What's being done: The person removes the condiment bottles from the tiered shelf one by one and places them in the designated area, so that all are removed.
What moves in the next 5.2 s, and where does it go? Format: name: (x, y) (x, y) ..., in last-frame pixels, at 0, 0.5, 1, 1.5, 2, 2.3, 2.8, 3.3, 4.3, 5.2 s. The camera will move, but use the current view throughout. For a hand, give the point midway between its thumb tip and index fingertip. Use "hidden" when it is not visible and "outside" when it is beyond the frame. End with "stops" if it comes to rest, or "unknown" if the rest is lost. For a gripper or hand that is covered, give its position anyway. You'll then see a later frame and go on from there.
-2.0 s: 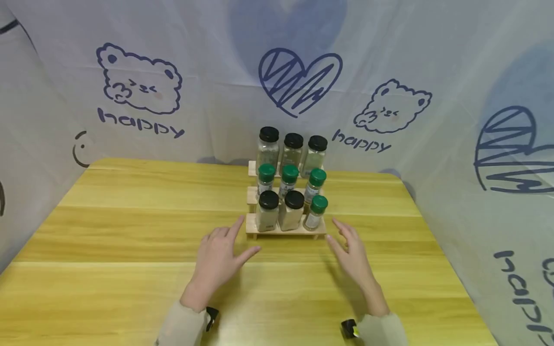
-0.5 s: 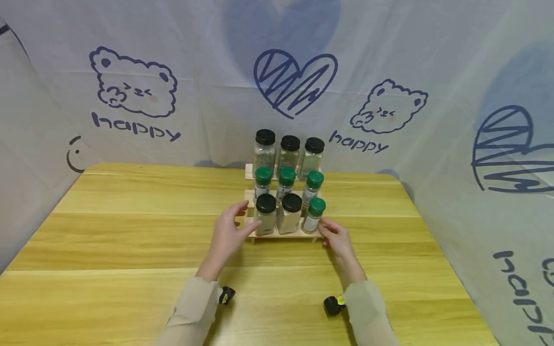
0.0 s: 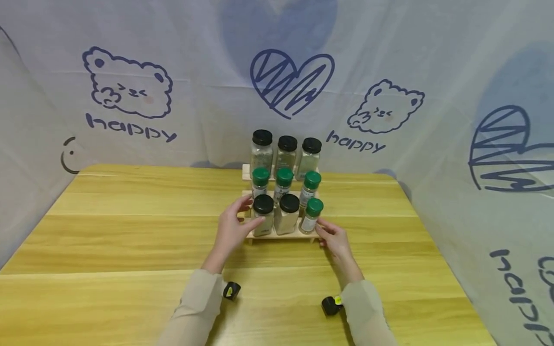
black-capped square jar of grayish spice: (263, 214) (263, 214) (263, 217) (253, 216) (241, 215) (233, 209) (230, 201) (233, 197) stops
left hand: (258, 204) (262, 203) (262, 206) (251, 206) (239, 204) (231, 199) (228, 192) (231, 188) (230, 187) (227, 195)

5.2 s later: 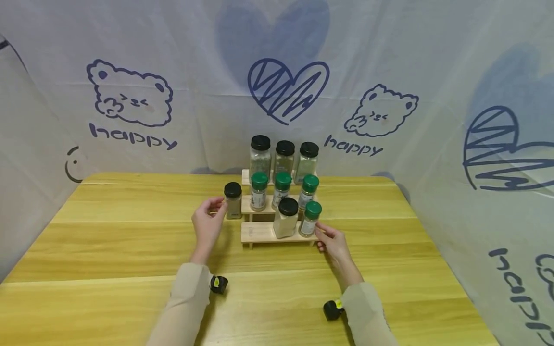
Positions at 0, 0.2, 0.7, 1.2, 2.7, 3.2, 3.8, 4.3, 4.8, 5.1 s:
black-capped square jar of beige powder: (287, 218) (287, 218) (287, 218) (287, 218) (287, 217) (281, 221) (262, 225) (243, 221) (225, 219) (217, 215)
left hand: (227, 199) (235, 203) (260, 210) (274, 209) (288, 206) (281, 210) (260, 212) (241, 207) (224, 205) (217, 202)

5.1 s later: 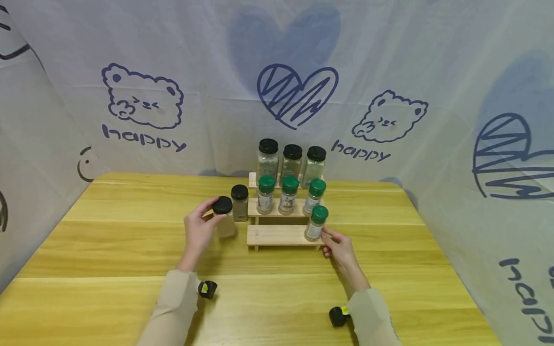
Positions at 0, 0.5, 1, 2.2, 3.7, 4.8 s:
black-capped square jar of beige powder: (224, 216) (221, 207) (221, 204) stops
left hand: (224, 204) (220, 196) (221, 193) (219, 190) (242, 209) (299, 212)

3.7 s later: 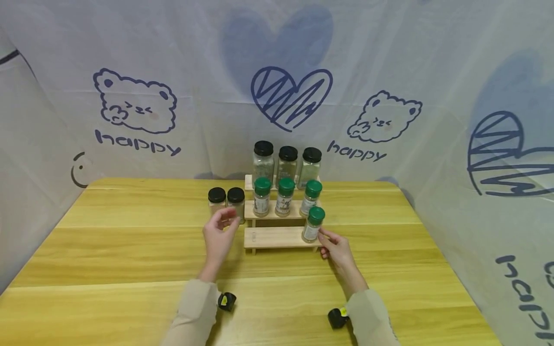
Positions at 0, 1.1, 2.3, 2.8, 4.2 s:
small green-capped spice bottle: (314, 224) (314, 224) (314, 224) (315, 224) (293, 226)
left hand: (238, 212) (296, 214) (317, 213) (317, 214) (294, 214)

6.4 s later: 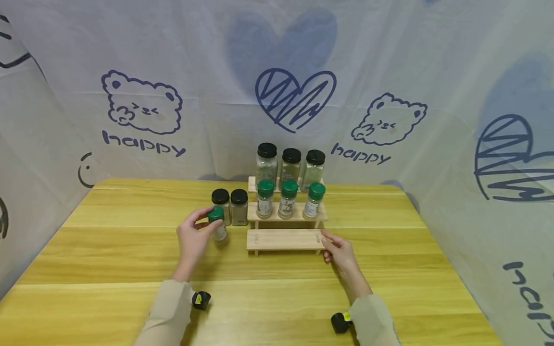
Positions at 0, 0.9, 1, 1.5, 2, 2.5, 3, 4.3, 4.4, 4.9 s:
small green-capped spice bottle: (218, 223) (202, 212) (202, 211) stops
left hand: (219, 211) (205, 202) (205, 201) (204, 199) (205, 198) (203, 199) (201, 199) (240, 197) (242, 196) (255, 189)

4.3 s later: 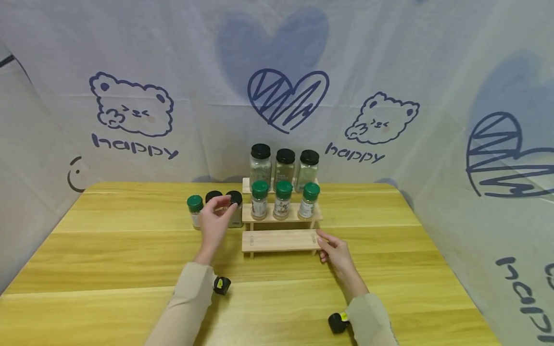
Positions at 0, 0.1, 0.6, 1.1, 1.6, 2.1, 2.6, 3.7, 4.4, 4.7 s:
small green-capped spice bottle: (260, 199) (260, 199) (260, 199) (260, 200) (260, 200) (260, 200) (252, 200) (235, 208) (230, 214) (231, 219)
left hand: (234, 199) (237, 198) (249, 190) (260, 186) (263, 187) (262, 188) (254, 188) (234, 196) (230, 203) (231, 208)

